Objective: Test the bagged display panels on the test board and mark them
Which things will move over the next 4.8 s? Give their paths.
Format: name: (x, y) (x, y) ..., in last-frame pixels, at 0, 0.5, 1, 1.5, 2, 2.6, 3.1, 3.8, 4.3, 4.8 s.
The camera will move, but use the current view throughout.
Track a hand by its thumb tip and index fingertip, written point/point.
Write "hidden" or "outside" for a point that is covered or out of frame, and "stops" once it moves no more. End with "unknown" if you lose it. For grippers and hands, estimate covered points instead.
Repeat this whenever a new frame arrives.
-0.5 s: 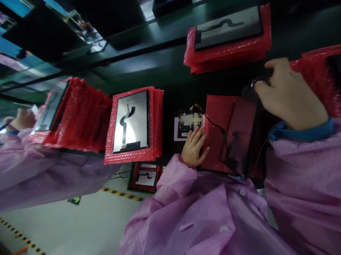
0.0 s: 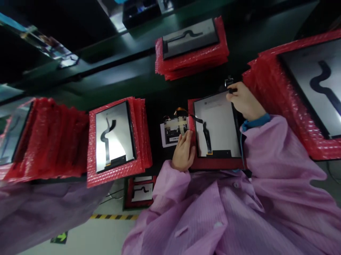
display panel with black flex cable: (216, 127) (214, 129) (214, 129) (214, 129) (214, 129) (214, 129) (220, 124) (148, 120) (128, 127) (111, 132)
red bubble bag: (216, 135) (216, 135) (216, 135) (216, 135) (216, 135) (216, 135) (219, 130) (148, 129) (133, 132) (113, 136)
orange test board ribbon cable: (182, 110) (186, 114) hidden hidden hidden (176, 103) stops
left hand: (193, 146)/(191, 131) (186, 117)/(189, 114) (189, 120)/(189, 125) (189, 119)/(189, 125) (179, 113)/(180, 112) (212, 155)/(206, 137) (207, 143)/(187, 127) (125, 139)/(120, 137) unknown
right hand: (229, 97)/(228, 87) (191, 119)/(197, 124) (194, 125)/(195, 127) (192, 123)/(194, 126) (193, 118)/(195, 121) (215, 98)/(213, 99) (233, 85)/(224, 87) (229, 87)/(227, 78) (211, 115)/(207, 111) (298, 154)/(325, 143)

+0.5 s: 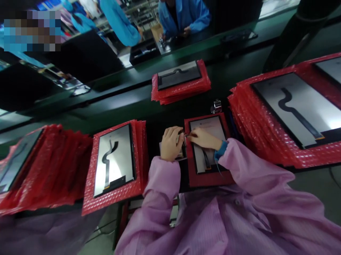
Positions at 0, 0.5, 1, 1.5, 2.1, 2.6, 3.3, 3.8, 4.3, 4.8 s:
display panel with black flex cable: (209, 145) (209, 145) (209, 145) (209, 145) (209, 145) (213, 140) (149, 141) (131, 148) (114, 154) (114, 154)
red bubble bag: (209, 152) (209, 152) (209, 152) (209, 152) (209, 152) (212, 146) (149, 148) (134, 153) (117, 157) (117, 157)
orange test board ribbon cable: (183, 132) hidden hidden hidden (174, 123) stops
left hand: (183, 135)/(185, 133) (186, 138)/(186, 142) (186, 137)/(186, 142) (176, 133)/(177, 131) (210, 170)/(202, 153) (203, 159)/(184, 144) (128, 160)/(122, 158) unknown
right hand: (188, 137)/(193, 141) (190, 142)/(191, 143) (188, 140)/(190, 143) (189, 136)/(191, 139) (207, 117)/(206, 118) (220, 107)/(213, 109) (217, 109)/(214, 102) (204, 133)/(201, 129) (280, 165)/(295, 153) (304, 162)/(307, 159)

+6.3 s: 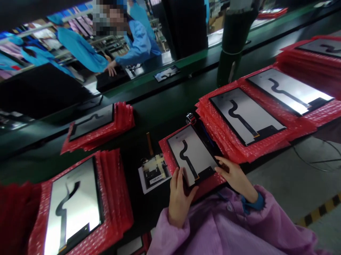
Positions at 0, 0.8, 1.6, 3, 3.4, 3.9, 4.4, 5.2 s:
orange test board ribbon cable: (150, 144) (149, 143) (135, 145) (170, 154) (170, 154) (170, 153) (170, 154) (161, 156)
left hand: (193, 184)/(182, 168) (155, 150)/(149, 147) (137, 143)/(144, 143) (167, 155)/(168, 160) (167, 155)/(168, 160) (168, 155)/(169, 160) (169, 156)/(169, 160) (166, 155)/(167, 154)
right hand: (216, 168)/(214, 158) (180, 152)/(176, 146) (181, 158)/(173, 148) (171, 155)/(176, 158) (171, 155)/(175, 157) (171, 156)/(173, 158) (171, 157)/(173, 159) (169, 160)/(171, 155)

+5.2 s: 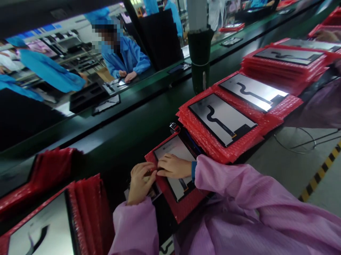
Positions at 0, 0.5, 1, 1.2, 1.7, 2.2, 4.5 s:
display panel with black flex cable: (177, 167) (177, 167) (177, 162) (178, 161) (178, 161) (167, 168) (154, 168)
orange test board ribbon cable: (146, 172) (138, 175) (138, 175) (138, 175) (138, 175) (138, 175) hidden
left hand: (153, 170)/(153, 168) (174, 203)/(173, 193) (158, 195)/(154, 187) (159, 190)/(154, 182) (164, 194)/(160, 183) (155, 194)/(166, 191) (149, 199)/(135, 189)
right hand: (157, 175)/(158, 169) (199, 180)/(198, 171) (195, 179)/(195, 166) (196, 177)/(196, 167) (197, 178)/(198, 166) (182, 204)/(174, 182) (150, 200)/(146, 182)

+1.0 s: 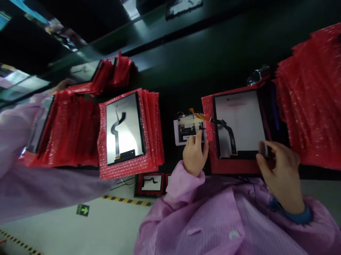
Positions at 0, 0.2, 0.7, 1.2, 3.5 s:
display panel with black flex cable: (240, 124) (240, 123) (239, 124) (236, 124) (215, 116)
left hand: (205, 142)/(202, 134) (205, 138)/(202, 129) (213, 146)/(212, 134) (212, 142)/(217, 145) (208, 143)/(191, 125)
right hand: (259, 155)/(263, 141) (259, 154)/(262, 143) (260, 155)/(264, 144) (264, 177)/(272, 150) (226, 148)/(228, 127)

